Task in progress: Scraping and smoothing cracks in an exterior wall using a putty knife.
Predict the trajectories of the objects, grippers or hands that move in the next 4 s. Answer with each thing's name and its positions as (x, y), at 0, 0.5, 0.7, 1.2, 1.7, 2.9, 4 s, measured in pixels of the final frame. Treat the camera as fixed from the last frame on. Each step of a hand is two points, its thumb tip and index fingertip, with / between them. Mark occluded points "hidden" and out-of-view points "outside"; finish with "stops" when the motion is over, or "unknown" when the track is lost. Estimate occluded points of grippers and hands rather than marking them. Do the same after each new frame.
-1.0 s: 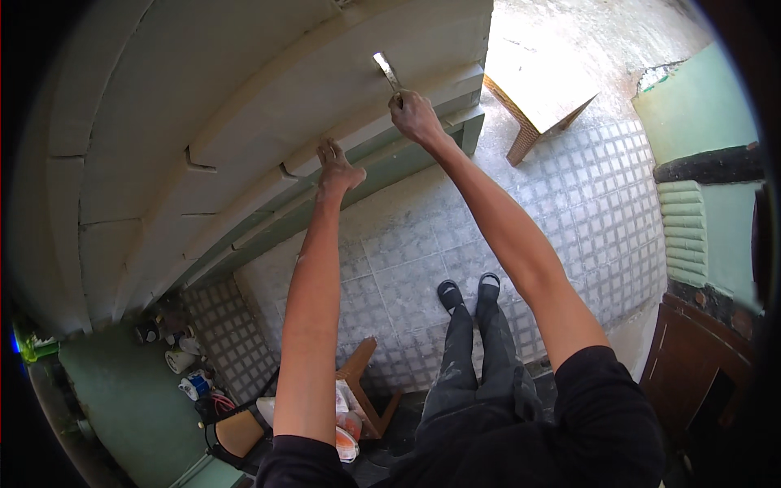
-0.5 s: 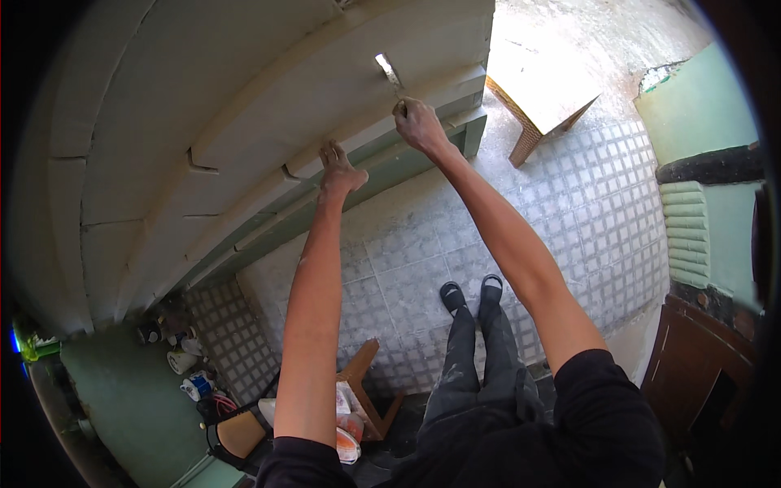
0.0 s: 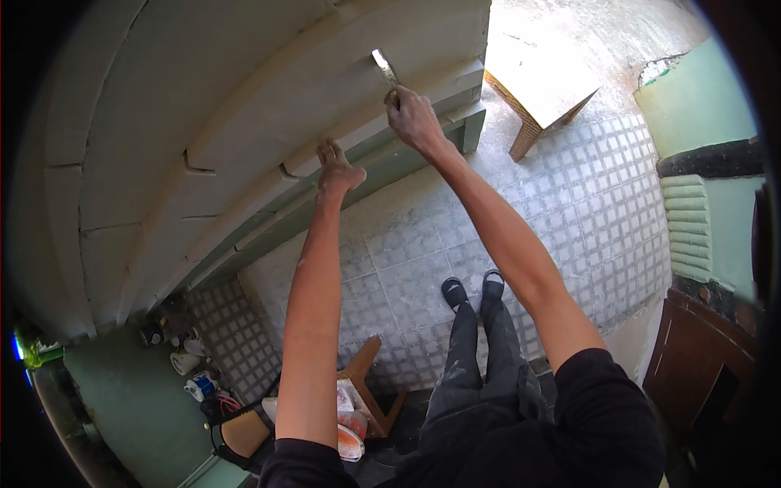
narrow metal putty knife: (393, 83) (390, 89) (392, 90) (396, 92) (398, 100) (395, 95) (393, 91)

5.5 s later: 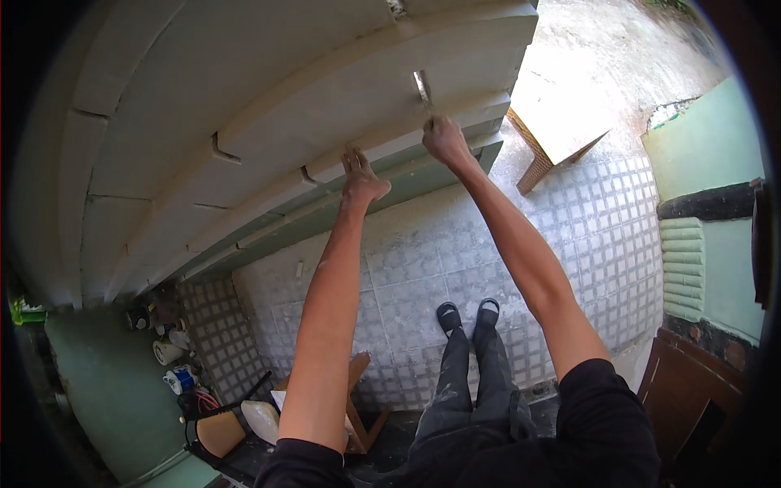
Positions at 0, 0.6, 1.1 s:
narrow metal putty knife: (431, 112) (429, 101) (440, 165)
right hand: (432, 125)/(432, 126) (428, 120)/(427, 120) (448, 186)/(451, 185)

